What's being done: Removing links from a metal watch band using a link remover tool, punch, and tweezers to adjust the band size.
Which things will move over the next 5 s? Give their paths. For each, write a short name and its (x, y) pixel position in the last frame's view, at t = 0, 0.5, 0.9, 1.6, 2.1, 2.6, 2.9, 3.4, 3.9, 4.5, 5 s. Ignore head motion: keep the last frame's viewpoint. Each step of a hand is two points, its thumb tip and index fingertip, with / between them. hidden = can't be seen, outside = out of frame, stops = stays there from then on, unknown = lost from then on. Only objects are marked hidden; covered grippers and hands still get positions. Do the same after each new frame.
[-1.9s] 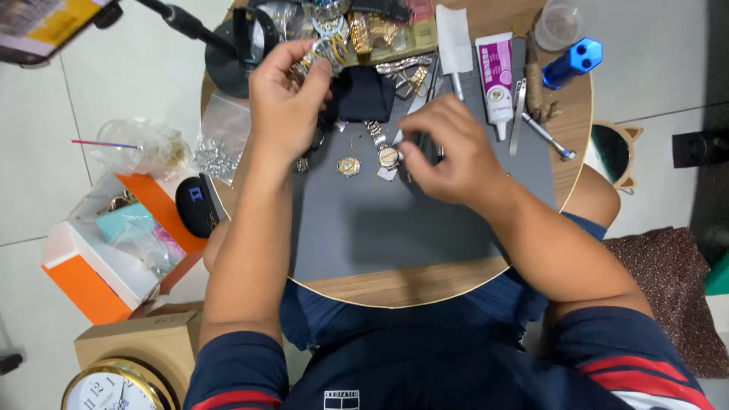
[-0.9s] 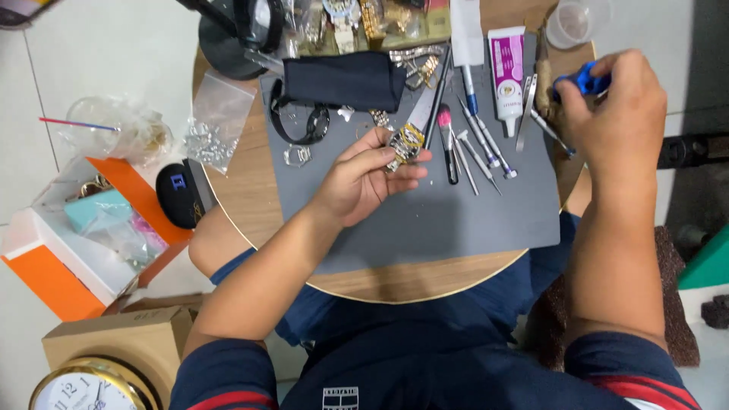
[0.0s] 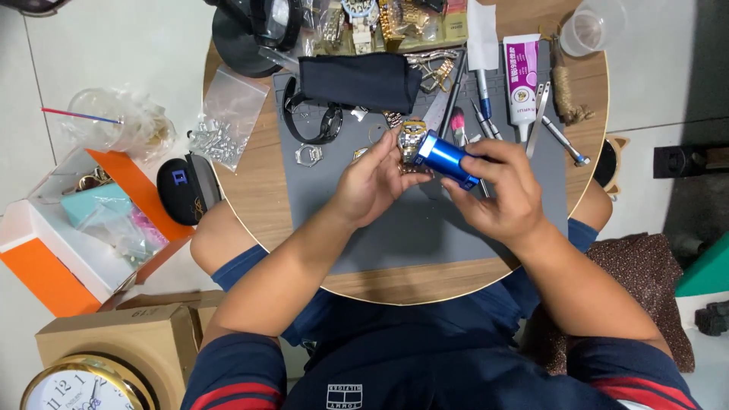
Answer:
gold and silver two-tone watch: (411, 141) (395, 155) (388, 161) (374, 160) (378, 159) (395, 158) (394, 152) (401, 136) (370, 68) (361, 74) (361, 74)
blue hexagonal metal tool: (448, 161) (440, 165) (429, 170) (407, 175) (414, 176) (638, 108) (631, 93) (621, 90) stops
silver metal-band watch: hidden hidden hidden hidden outside outside outside outside outside outside (389, 7)
left hand: (385, 135)/(419, 120) (387, 136)/(418, 128) (388, 136)/(409, 130) (370, 145)/(426, 137) (368, 144)/(425, 128) (381, 140)/(420, 143) (401, 138)/(394, 152) (412, 153)/(406, 122) (361, 91)/(363, 54) (393, 2)/outside outside
right hand: (448, 175)/(464, 157) (443, 177)/(461, 157) (429, 185)/(455, 171) (407, 190)/(433, 181) (406, 193)/(435, 184) (627, 114)/(675, 95) (619, 94)/(649, 68) (573, 134)/(613, 102) (458, 192)/(461, 167) (440, 203)/(437, 183) (419, 200)/(414, 182)

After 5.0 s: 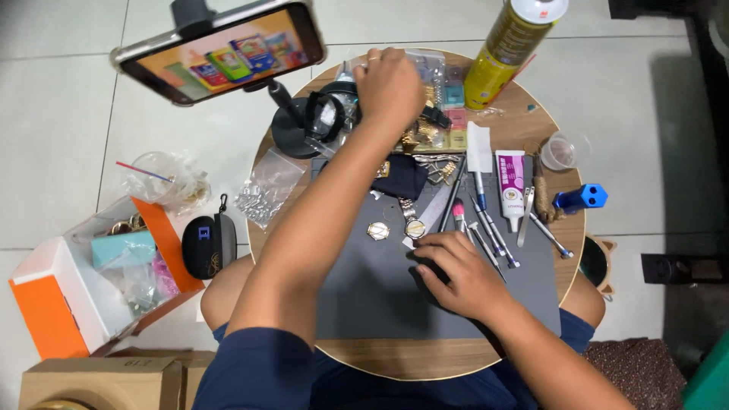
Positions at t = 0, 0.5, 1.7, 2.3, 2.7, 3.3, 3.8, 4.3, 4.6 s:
silver metal-band watch: (403, 124) (419, 193) (441, 219) (446, 212) (448, 216) (439, 246) (443, 248) (445, 226) (450, 222)
left hand: (409, 86)/(411, 91) (419, 218)/(419, 206) (423, 234)/(424, 236) (410, 210)/(406, 198) (418, 198)/(414, 181) (413, 216)/(426, 214) (418, 241)/(427, 238) (437, 252)/(441, 244) (438, 236)/(443, 236)
right hand: (418, 268)/(415, 253) (454, 265)/(440, 225) (488, 235)/(499, 213) (479, 238)/(493, 222) (476, 240)/(483, 225) (480, 246)/(470, 244) (470, 255)/(468, 244) (487, 226)/(485, 230) (484, 214)/(486, 222)

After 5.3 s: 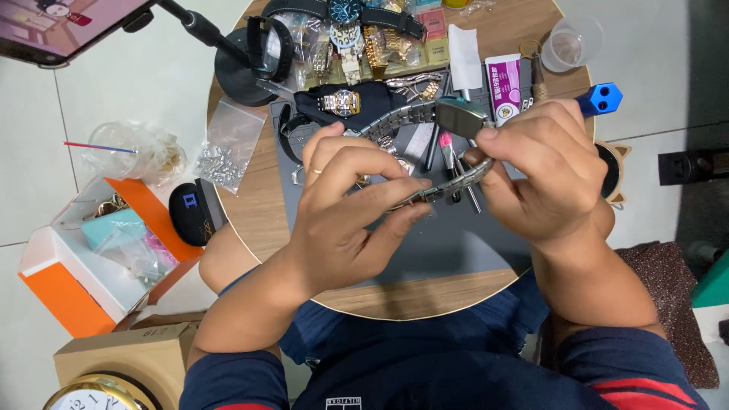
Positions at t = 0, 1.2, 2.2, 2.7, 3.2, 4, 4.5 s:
silver metal-band watch: (433, 154) (395, 233) (395, 227) (398, 226) (399, 226) (390, 227) (391, 225)
pointed tool with twine-wrapped handle: (539, 87) (539, 87) (539, 87) (539, 87) (484, 138) (388, 227) (374, 242)
left hand: (420, 204)/(426, 190) (378, 220)/(382, 218) (381, 218)/(382, 205) (384, 216)/(385, 204) (386, 214)/(387, 209) (381, 213)/(378, 221) (379, 217)/(381, 207)
right hand: (475, 144)/(484, 134) (495, 175)/(492, 164) (387, 135)/(393, 128) (579, 128)/(571, 120) (533, 136)/(542, 124) (452, 239)/(464, 226) (429, 264)/(437, 257)

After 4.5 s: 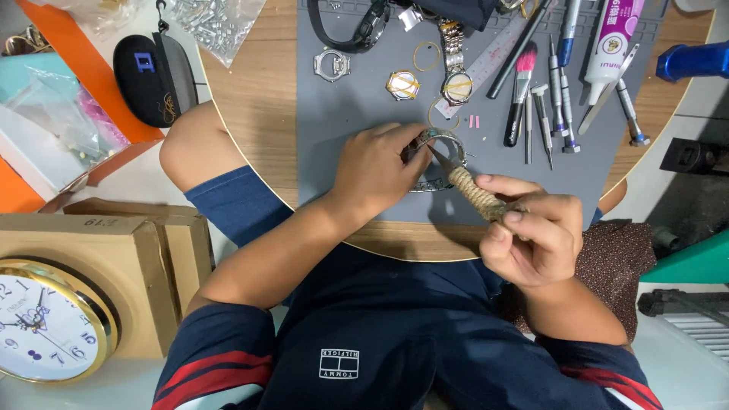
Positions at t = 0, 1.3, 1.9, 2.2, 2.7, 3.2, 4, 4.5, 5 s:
silver metal-band watch: (436, 159) (434, 159) (424, 164) (435, 168) (443, 178) (444, 179) (436, 176) stops
pointed tool with twine-wrapped handle: (473, 190) (465, 192) (476, 188) (493, 199) (504, 213) (502, 197) (499, 196) (500, 197) (490, 192)
left hand: (426, 146)/(426, 132) (423, 142)/(425, 131) (415, 135)/(429, 125) (436, 148)/(445, 139) (452, 166)/(456, 167) (446, 164)/(450, 181) (442, 163)/(436, 187) stops
right hand: (498, 223)/(513, 217) (482, 233)/(498, 226) (493, 226)/(510, 215) (525, 246)/(534, 229) (494, 226)/(513, 206) (506, 215)/(507, 180) (486, 206)/(478, 182) (486, 207)/(476, 195) (486, 201)/(483, 183)

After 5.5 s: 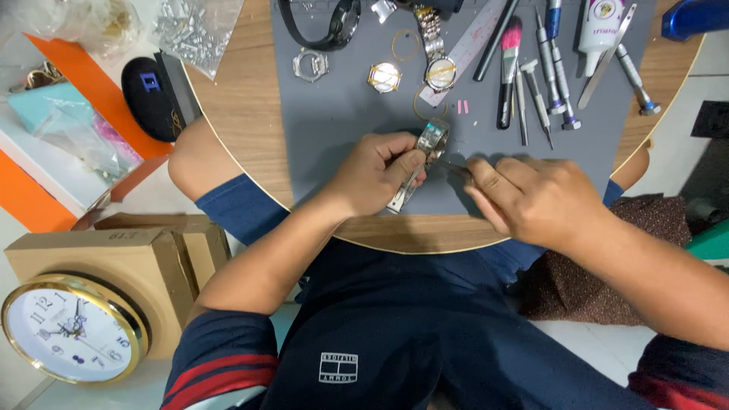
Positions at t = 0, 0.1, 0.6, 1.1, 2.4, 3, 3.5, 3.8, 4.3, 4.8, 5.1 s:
silver metal-band watch: (419, 164) (419, 164) (420, 164) (419, 165) (422, 162) (434, 172) (438, 161) (439, 158) (448, 156) (446, 153) (402, 151)
pointed tool with twine-wrapped handle: (470, 177) (471, 177) (481, 182) (483, 181) (506, 185) (531, 178) (516, 186) (514, 190) (506, 198) (472, 202) (508, 166)
left hand: (424, 154)/(417, 178) (424, 155)/(414, 179) (421, 154)/(423, 177) (424, 156)/(414, 181) (426, 156)/(443, 153) (443, 206)/(432, 210) (454, 201)/(452, 181) (456, 201)/(445, 187) (454, 198)/(461, 172) (437, 193)/(443, 188) (398, 183)/(402, 178)
right hand: (471, 184)/(478, 165) (472, 184)/(477, 164) (472, 189)/(467, 173) (474, 193)/(464, 175) (493, 196)/(486, 171) (481, 203)/(486, 142) (464, 205)/(481, 166) (464, 209)/(481, 170) (455, 216)/(476, 183) (435, 197)/(443, 186) (487, 172)/(498, 151)

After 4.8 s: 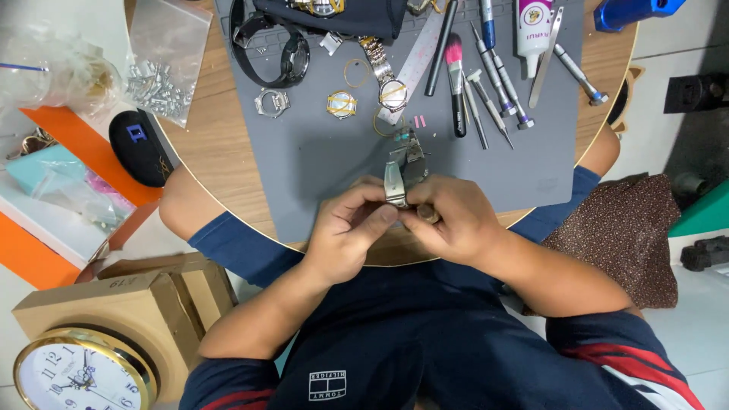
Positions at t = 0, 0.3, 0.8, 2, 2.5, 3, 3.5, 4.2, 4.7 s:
silver metal-band watch: (402, 169) (359, 173) (366, 168) (406, 146) (431, 147) (449, 153) (454, 159) (456, 161) (411, 141)
pointed tool with twine-wrapped handle: (427, 212) (458, 174) (473, 163) stops
metal tweezers: (546, 58) (546, 58) (546, 58) (619, 108) (566, 183) (564, 203) (564, 213) (563, 212) (620, 192)
left hand: (396, 208)/(402, 202) (359, 203)/(363, 197) (350, 187)/(363, 183) (403, 180)/(408, 175) (432, 187)/(439, 172) (445, 194)/(451, 181) (450, 198)/(450, 188) (449, 197)/(453, 190) (406, 178)/(412, 165)
right hand: (399, 210)/(406, 199) (447, 180)/(453, 159) (567, 68)/(577, 57) (589, 99)/(591, 87) (553, 193)/(537, 165) (542, 209)/(536, 189) (544, 215)/(540, 200) (541, 212)/(535, 199) (599, 192)/(599, 175)

